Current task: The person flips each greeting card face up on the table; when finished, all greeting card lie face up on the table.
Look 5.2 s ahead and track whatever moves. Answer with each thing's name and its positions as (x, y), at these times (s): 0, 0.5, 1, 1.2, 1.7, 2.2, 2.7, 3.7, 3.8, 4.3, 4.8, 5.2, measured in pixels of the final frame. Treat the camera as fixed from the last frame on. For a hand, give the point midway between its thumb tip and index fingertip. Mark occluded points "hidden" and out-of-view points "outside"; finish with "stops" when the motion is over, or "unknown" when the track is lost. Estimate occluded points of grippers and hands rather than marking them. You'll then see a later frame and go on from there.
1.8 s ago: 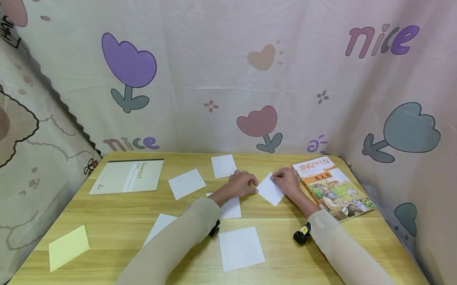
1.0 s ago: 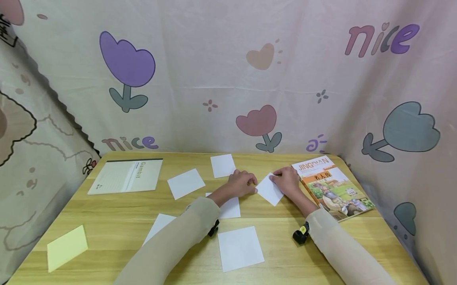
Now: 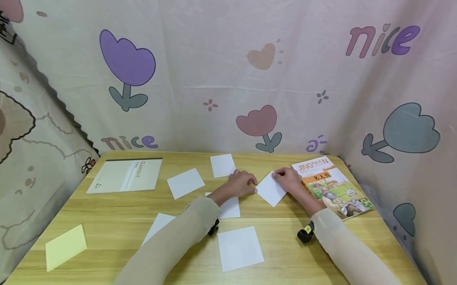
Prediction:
white greeting card with pink flowers: (273, 188) (273, 188) (274, 187) (274, 187) (269, 185) (259, 189) (255, 197) (249, 196) (249, 196) (250, 192) stops
left hand: (253, 190) (253, 190) (253, 190) (253, 187) (248, 177) (242, 172) (243, 174) (246, 176) (245, 181) (246, 195) (236, 184) (233, 180)
right hand: (271, 174) (273, 173) (275, 170) (276, 170) (277, 171) (273, 180) (265, 188) (254, 194) (255, 193) (251, 189) (256, 182) (264, 184)

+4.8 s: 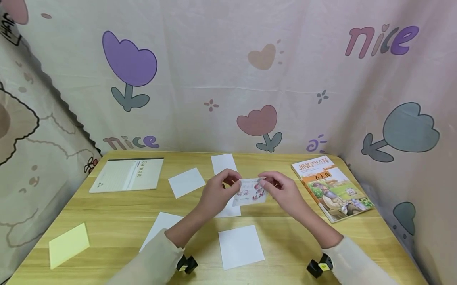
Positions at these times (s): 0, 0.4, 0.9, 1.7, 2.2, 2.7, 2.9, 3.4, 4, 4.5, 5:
white greeting card with pink flowers: (249, 192) (251, 191) (254, 200) (257, 196) (253, 198) (260, 189) (262, 191) (273, 191) (277, 180) (277, 177) (276, 176)
left hand: (237, 183) (234, 179) (247, 182) (241, 184) (247, 179) (238, 182) (242, 182) (255, 182) (260, 171) stops
right hand: (256, 181) (264, 183) (255, 189) (261, 182) (257, 185) (269, 180) (271, 175) (280, 176) (285, 170) (284, 167) (282, 168)

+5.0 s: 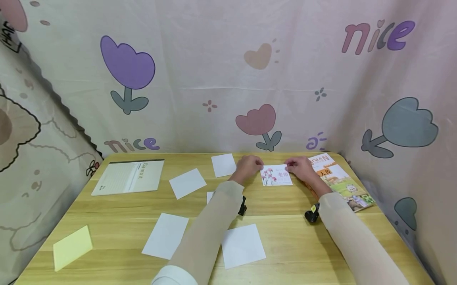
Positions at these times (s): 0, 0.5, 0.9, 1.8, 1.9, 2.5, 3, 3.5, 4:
left hand: (259, 167) (258, 166) (250, 167) (228, 217) (225, 226) (222, 245) stops
right hand: (282, 166) (282, 167) (278, 167) (251, 220) (249, 229) (249, 232) stops

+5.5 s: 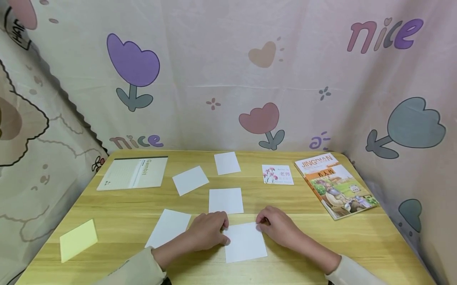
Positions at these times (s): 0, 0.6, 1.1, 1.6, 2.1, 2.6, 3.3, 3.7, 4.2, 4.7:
white greeting card with red calligraphy: (244, 242) (244, 241) (244, 241) (243, 240) (243, 236) (241, 214) (238, 212) (239, 212) (247, 197) (240, 204)
left hand: (224, 238) (222, 236) (222, 236) (222, 235) (221, 227) (219, 197) (238, 186) (238, 186) (242, 198) (228, 185)
right hand: (253, 229) (252, 229) (252, 228) (253, 227) (253, 223) (259, 204) (247, 203) (248, 202) (248, 198) (247, 195)

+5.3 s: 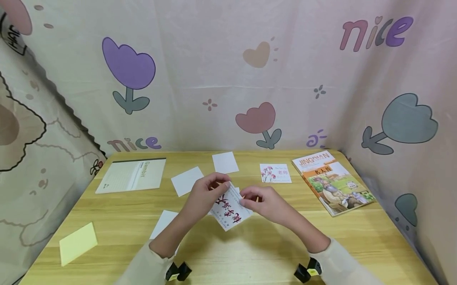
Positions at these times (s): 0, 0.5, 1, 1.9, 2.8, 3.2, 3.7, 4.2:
white greeting card with red calligraphy: (230, 207) (246, 173) (252, 167) (252, 183) (275, 208) (284, 204) stops
left hand: (225, 183) (221, 177) (228, 183) (223, 180) (258, 194) (264, 194) stops
right hand: (236, 202) (256, 176) (261, 170) (267, 165) (283, 197) (288, 192) stops

